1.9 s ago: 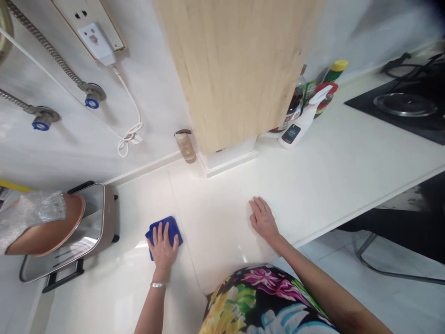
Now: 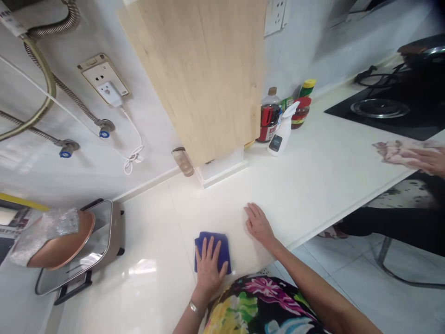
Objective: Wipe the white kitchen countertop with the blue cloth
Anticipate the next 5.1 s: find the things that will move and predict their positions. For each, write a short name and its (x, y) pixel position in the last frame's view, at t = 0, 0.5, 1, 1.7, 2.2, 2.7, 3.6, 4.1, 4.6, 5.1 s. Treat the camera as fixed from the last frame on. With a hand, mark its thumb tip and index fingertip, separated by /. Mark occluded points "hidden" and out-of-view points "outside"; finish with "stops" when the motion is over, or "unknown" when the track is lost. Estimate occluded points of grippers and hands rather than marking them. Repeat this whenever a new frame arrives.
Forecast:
blue cloth: (212, 251) (170, 279) (127, 278) (141, 225) (140, 206) (151, 206) (200, 239) (171, 300) (132, 307) (115, 282)
left hand: (223, 262)/(221, 242) (178, 284)/(175, 267) (135, 265)/(125, 264) (150, 218)/(141, 216) (149, 199)/(140, 198) (160, 201)/(152, 198) (211, 243)/(205, 228) (182, 301)/(175, 281) (143, 300)/(133, 289) (125, 267)/(113, 269)

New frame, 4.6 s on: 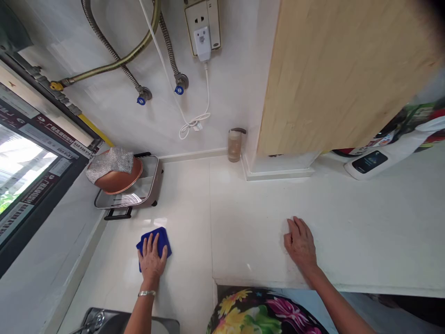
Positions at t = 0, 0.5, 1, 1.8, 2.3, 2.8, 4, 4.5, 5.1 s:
blue cloth: (154, 247) (145, 222) (149, 219) (180, 225) (200, 249) (151, 228) hidden hidden (248, 236)
left hand: (163, 246)/(157, 234) (154, 214)/(145, 211) (158, 209)/(147, 209) (191, 224)/(181, 214) (209, 257)/(206, 238) (161, 225)/(155, 216) unknown

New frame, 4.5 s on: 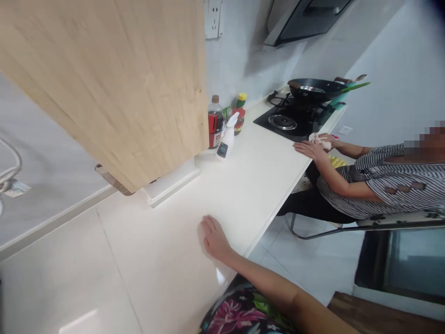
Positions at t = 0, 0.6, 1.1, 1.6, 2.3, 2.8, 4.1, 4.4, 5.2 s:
blue cloth: hidden (175, 286) (208, 228) (215, 219) (232, 213) (217, 177) (192, 207) (205, 232) (270, 190)
right hand: (207, 241)/(199, 224) (208, 239)/(199, 225) (229, 229)/(224, 216) (212, 222)/(208, 209) (231, 217)/(223, 204) (211, 178)/(212, 169) (184, 213)/(182, 200) (200, 241)/(192, 225) (266, 193)/(262, 182)

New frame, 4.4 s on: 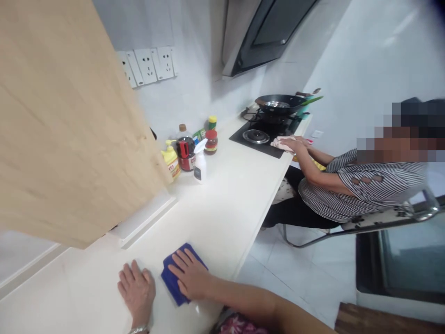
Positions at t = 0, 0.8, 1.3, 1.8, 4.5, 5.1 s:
blue cloth: (184, 273) (249, 212) (236, 238) (215, 271) (243, 183) (239, 231)
right hand: (177, 286)/(169, 267) (246, 215)/(242, 203) (230, 243)/(230, 227) (214, 281)/(205, 261) (239, 184)/(239, 176) (234, 234)/(233, 220)

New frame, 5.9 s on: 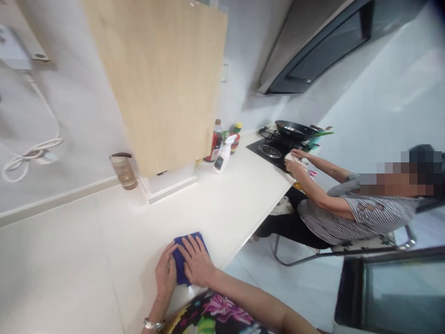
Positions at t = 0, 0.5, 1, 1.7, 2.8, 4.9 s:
blue cloth: (190, 258) (214, 242) (227, 234) (182, 227) (220, 213) (210, 181)
left hand: (172, 257)/(177, 247) (165, 268)/(170, 257) (167, 266)/(172, 256) (159, 268)/(165, 262) (170, 266)/(177, 258) unknown
right hand: (184, 267)/(181, 245) (213, 244)/(206, 230) (220, 237)/(221, 222) (176, 234)/(172, 219) (216, 214)/(216, 204) (204, 181)/(204, 174)

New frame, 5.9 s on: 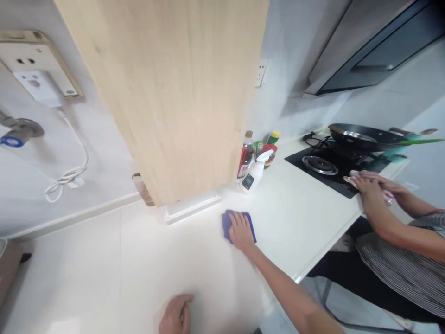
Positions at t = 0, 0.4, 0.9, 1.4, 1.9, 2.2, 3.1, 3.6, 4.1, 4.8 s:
blue cloth: (238, 225) (212, 273) (194, 305) (196, 280) (209, 239) (215, 224) (179, 243) (148, 269) (149, 254) (150, 222)
left hand: (184, 306)/(191, 299) (184, 313)/(193, 306) (186, 308)/(198, 300) (216, 285)/(212, 262) (225, 245)/(223, 228) (231, 229)/(228, 215) (194, 243)/(192, 229) (160, 268)/(158, 253) (162, 257)/(158, 241) (162, 224)/(159, 213)
right hand: (231, 228)/(230, 215) (200, 280)/(202, 257) (234, 288)/(226, 271) (241, 287)/(233, 271) (242, 285)/(233, 270) (243, 285)/(233, 270) (241, 285)/(234, 272) (240, 288)/(234, 272) (240, 294)/(235, 274) (241, 293)/(236, 274)

